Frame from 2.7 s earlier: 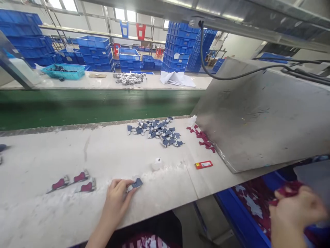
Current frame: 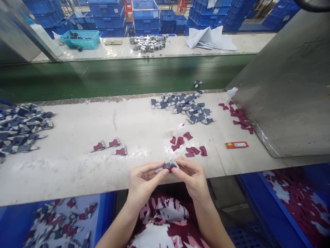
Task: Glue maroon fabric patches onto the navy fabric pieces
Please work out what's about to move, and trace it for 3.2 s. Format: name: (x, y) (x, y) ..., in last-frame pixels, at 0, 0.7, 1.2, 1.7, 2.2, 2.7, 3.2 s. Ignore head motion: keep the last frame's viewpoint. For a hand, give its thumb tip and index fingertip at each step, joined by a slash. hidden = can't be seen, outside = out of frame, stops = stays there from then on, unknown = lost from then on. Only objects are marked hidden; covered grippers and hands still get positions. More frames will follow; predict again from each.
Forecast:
navy and white fabric piece: (168, 166) (170, 168) (171, 168) (169, 166) (166, 163) (165, 161) (162, 162)
maroon fabric patch: (171, 168) (172, 172) (172, 171) (173, 169) (169, 164) (167, 161) (164, 162)
left hand: (170, 171)/(167, 163) (171, 175)/(168, 166) (171, 176)/(167, 168) (169, 172)/(165, 165) (166, 170)/(165, 159) (164, 170)/(163, 159) (162, 169)/(161, 159)
right hand: (172, 168)/(170, 164) (173, 169)/(172, 166) (173, 168)/(170, 164) (173, 168)/(168, 160) (173, 160)/(167, 156) (165, 163)/(163, 152) (168, 160)/(162, 154)

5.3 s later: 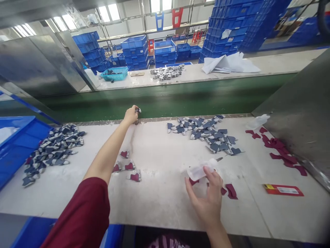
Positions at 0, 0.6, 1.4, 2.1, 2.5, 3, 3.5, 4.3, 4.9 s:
translucent glue bottle: (202, 169) (218, 206) (201, 203) (203, 203) (205, 206) (204, 208) (195, 202) (204, 206) (214, 200)
right hand: (188, 178)/(200, 168) (211, 201)/(210, 192) (193, 196)/(193, 192) (194, 195)/(194, 192) (198, 198)/(197, 195) (196, 199)/(194, 197) (189, 195)/(187, 192) (198, 196)/(196, 197) (202, 193)/(206, 188)

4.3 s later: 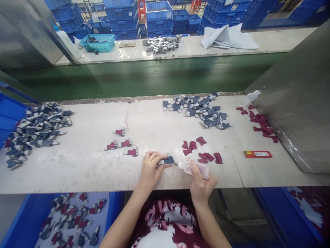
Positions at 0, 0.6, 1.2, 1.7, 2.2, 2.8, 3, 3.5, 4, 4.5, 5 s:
translucent glue bottle: (196, 169) (204, 163) (169, 142) (172, 142) stops
navy and white fabric piece: (167, 161) (167, 159) (165, 158) (165, 158) (167, 157) (169, 162) (171, 165) (174, 166) (178, 171) (182, 174) (185, 175)
maroon fabric patch: hidden hidden hidden hidden (188, 152) (171, 163) (172, 165) (177, 166) (179, 172) (182, 179) hidden
left hand: (167, 163)/(168, 158) (168, 163)/(167, 153) (153, 157)/(153, 149) (122, 142)/(125, 132) (163, 164)/(166, 156) (169, 165)/(170, 161) (173, 168)/(171, 162) (177, 170)/(174, 164) (183, 176)/(179, 169) (185, 180)/(180, 171) (190, 182)/(184, 174)
right hand: (191, 162)/(188, 164) (195, 160)/(198, 156) (166, 147)/(173, 136) (200, 144)/(199, 142) (193, 148)/(192, 151) (174, 162)/(175, 163) (177, 164)/(177, 165) (179, 168)/(179, 163) (183, 172)/(179, 169) (186, 174)/(182, 169) (187, 175)/(181, 170)

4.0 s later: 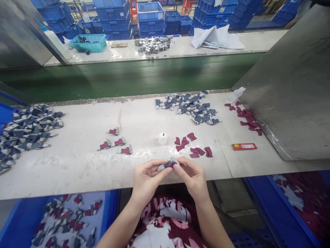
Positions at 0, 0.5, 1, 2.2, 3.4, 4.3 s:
navy and white fabric piece: (168, 165) (171, 167) (173, 168) (172, 169) (155, 168) (99, 159)
maroon fabric patch: (170, 166) (173, 172) hidden (173, 166) (155, 166) hidden
left hand: (173, 169)/(169, 163) (175, 173)/(171, 166) (178, 174)/(173, 168) (172, 170)/(174, 165) (155, 164)/(157, 167) (152, 113)/(148, 106)
right hand: (173, 166)/(170, 164) (176, 167)/(172, 163) (176, 168)/(171, 164) (174, 168)/(174, 168) (157, 169)/(153, 170) (158, 150)/(156, 138)

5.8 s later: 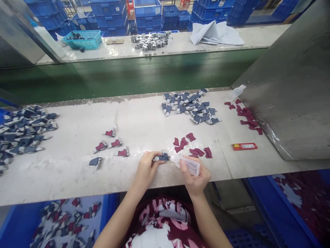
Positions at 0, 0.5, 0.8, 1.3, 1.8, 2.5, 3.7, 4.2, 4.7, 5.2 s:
translucent glue bottle: (188, 164) (190, 164) (192, 167) (185, 165) (184, 165) (187, 165) (162, 143) stops
navy and white fabric piece: (162, 158) (162, 157) (162, 157) (161, 158) (161, 158) (161, 158) (158, 167) (160, 165) (162, 162) (166, 161)
maroon fabric patch: hidden hidden hidden hidden hidden hidden hidden hidden (185, 153) (167, 162)
left hand: (160, 160)/(162, 156) (160, 160)/(162, 156) (159, 159)/(162, 156) (161, 160)/(162, 156) (161, 160)/(163, 156) (160, 160)/(162, 156) (157, 169)/(159, 166) (159, 166)/(160, 163) (164, 165)/(162, 161) (168, 165)/(166, 161)
right hand: (182, 160)/(183, 159) (183, 161)/(185, 160) (185, 163)/(187, 163) (179, 162)/(180, 161) (178, 161)/(179, 160) (182, 161)/(182, 163) (160, 147)/(166, 135) (178, 150)/(178, 147) (180, 151)/(177, 153) (171, 161)/(171, 162)

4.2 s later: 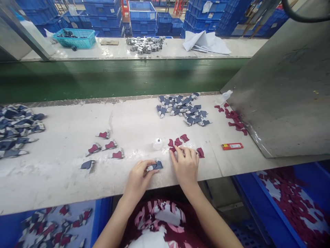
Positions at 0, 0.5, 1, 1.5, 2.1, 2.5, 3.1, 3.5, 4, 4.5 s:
navy and white fabric piece: (156, 166) (158, 163) (161, 162) (161, 164) (165, 173) (166, 174) (166, 169) (166, 167) (166, 174) (166, 177)
maroon fabric patch: hidden (180, 154) (162, 163) (165, 162) (169, 174) (168, 176) (168, 171) (168, 168) (165, 171) (166, 174)
left hand: (155, 167)/(156, 165) (159, 166)/(157, 162) (164, 166)/(161, 162) (165, 167)/(162, 160) (169, 176)/(164, 160) (170, 179)/(164, 161) (169, 174)/(168, 168) (168, 175)/(167, 163) (166, 176)/(169, 168) (165, 178)/(169, 173)
right hand: (172, 151)/(173, 148) (175, 152)/(172, 154) (166, 161)/(166, 163) (168, 163)/(167, 162) (172, 169)/(168, 170) (170, 171)/(168, 170) (169, 168)/(166, 167) (168, 167)/(166, 162) (169, 172)/(163, 174) (164, 176)/(170, 176)

